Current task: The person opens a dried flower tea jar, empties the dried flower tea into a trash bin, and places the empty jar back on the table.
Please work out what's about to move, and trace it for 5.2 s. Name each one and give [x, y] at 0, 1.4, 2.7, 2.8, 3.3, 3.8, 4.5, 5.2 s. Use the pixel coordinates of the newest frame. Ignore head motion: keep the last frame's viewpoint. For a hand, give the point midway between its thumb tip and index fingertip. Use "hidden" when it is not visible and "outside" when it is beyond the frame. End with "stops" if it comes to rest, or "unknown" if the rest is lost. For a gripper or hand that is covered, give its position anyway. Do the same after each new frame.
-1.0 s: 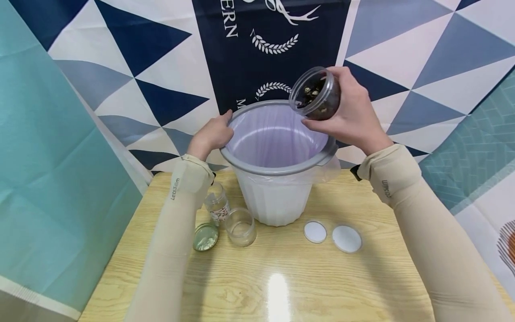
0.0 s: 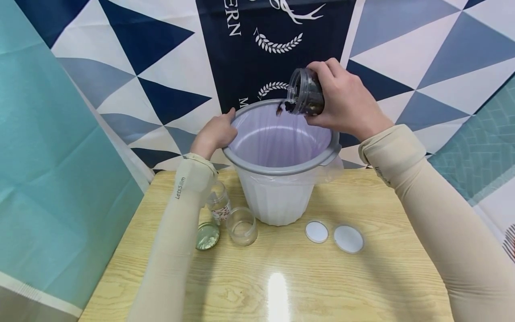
clear plastic tea jar: [307, 91] [311, 96] [311, 98] [312, 98] [315, 96] [316, 96] [314, 99] [311, 96]

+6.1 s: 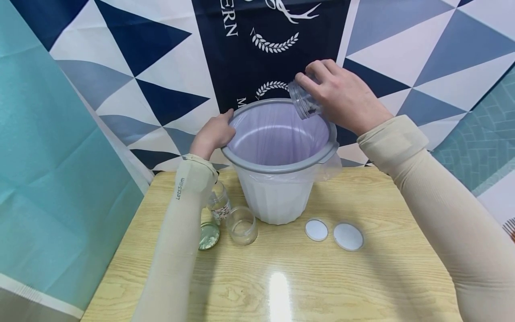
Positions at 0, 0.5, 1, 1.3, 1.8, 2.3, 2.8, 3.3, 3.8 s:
clear plastic tea jar: [308, 96] [306, 93] [304, 90] [303, 91] [303, 91] [299, 94] [302, 94] [316, 98] [330, 101]
right hand: [319, 83] [315, 78] [312, 77] [310, 79] [311, 80] [308, 82] [310, 82] [324, 91] [337, 101]

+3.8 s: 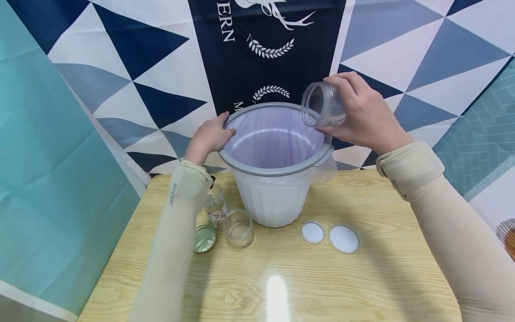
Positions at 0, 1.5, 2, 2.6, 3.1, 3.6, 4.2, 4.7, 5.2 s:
clear plastic tea jar: [324, 106] [372, 123] [372, 136] [366, 151] [362, 161] [359, 167] [350, 176] [346, 183] [343, 187]
left hand: [239, 119] [371, 164] [377, 171] [374, 184] [370, 191] [367, 194] [364, 202] [363, 206] [361, 209]
right hand: [332, 106] [379, 121] [378, 135] [374, 149] [370, 157] [367, 163] [361, 171] [356, 178] [354, 182]

